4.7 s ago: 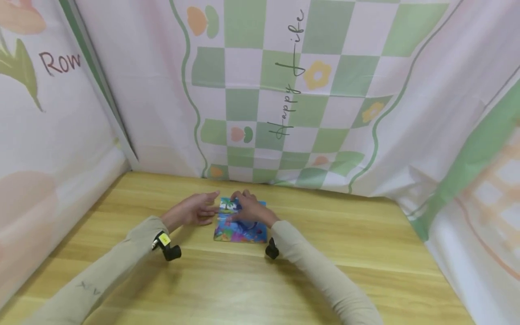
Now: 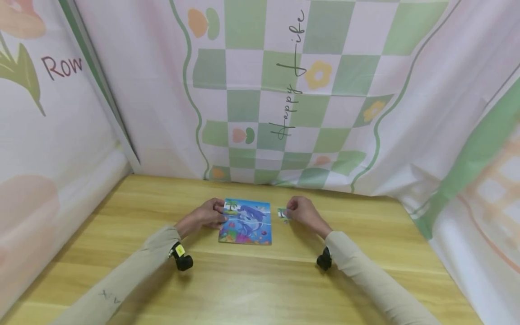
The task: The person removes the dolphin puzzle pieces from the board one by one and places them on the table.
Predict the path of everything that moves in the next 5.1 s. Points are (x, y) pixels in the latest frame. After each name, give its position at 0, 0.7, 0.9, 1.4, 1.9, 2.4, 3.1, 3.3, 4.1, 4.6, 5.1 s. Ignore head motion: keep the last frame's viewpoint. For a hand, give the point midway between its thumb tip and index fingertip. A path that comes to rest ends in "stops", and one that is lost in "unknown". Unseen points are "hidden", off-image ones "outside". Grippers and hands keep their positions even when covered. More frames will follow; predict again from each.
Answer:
right hand: (297, 211) (296, 209) (292, 204) (273, 204) (255, 209) (254, 210) (254, 210) (254, 209) (258, 206) (259, 205) (267, 203)

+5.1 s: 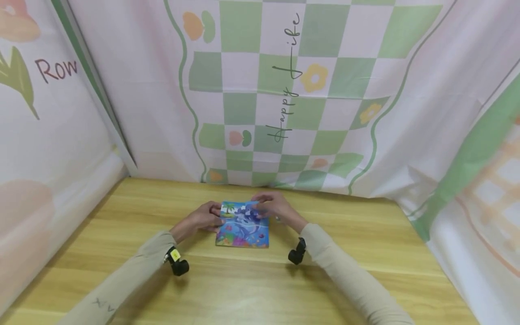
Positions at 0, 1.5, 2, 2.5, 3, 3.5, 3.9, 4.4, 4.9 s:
blue dolphin head puzzle piece: (252, 209) (302, 213) stops
right hand: (264, 205) (315, 211) (315, 216) (315, 215) (316, 214) (316, 214) (312, 210) (294, 208) (276, 213)

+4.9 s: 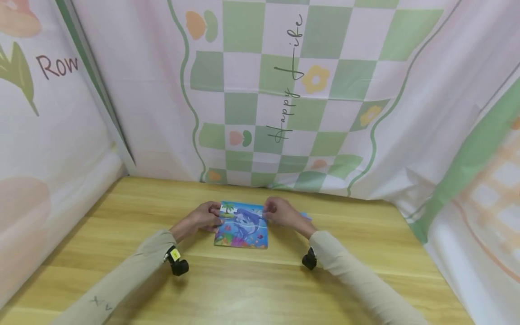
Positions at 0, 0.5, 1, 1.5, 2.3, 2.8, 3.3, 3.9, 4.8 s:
blue sky corner puzzle piece: (258, 211) (258, 211) (258, 210) (256, 212) (257, 212) (273, 212) (301, 214) (320, 218) (320, 219)
right hand: (275, 214) (263, 215) (266, 215) (265, 214) (268, 209) (285, 206) (312, 210) (332, 214) (333, 216)

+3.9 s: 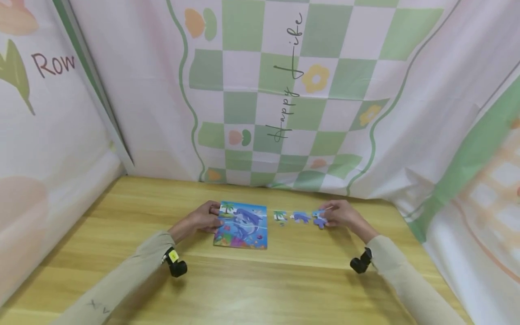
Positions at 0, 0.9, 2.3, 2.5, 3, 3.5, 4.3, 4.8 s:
right hand: (332, 214) (332, 215) (322, 208) (310, 208) (275, 210) (247, 214) (240, 222) (239, 221)

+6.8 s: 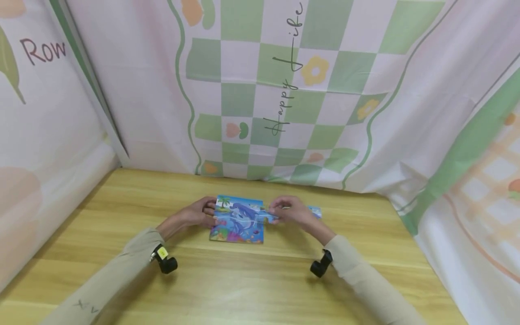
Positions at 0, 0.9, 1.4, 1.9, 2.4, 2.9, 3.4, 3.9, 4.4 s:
blue water edge puzzle piece: (266, 216) (280, 227) stops
right hand: (280, 210) (295, 223) (293, 222) (295, 218) (277, 214) (254, 213) (246, 221) (247, 217) (247, 216)

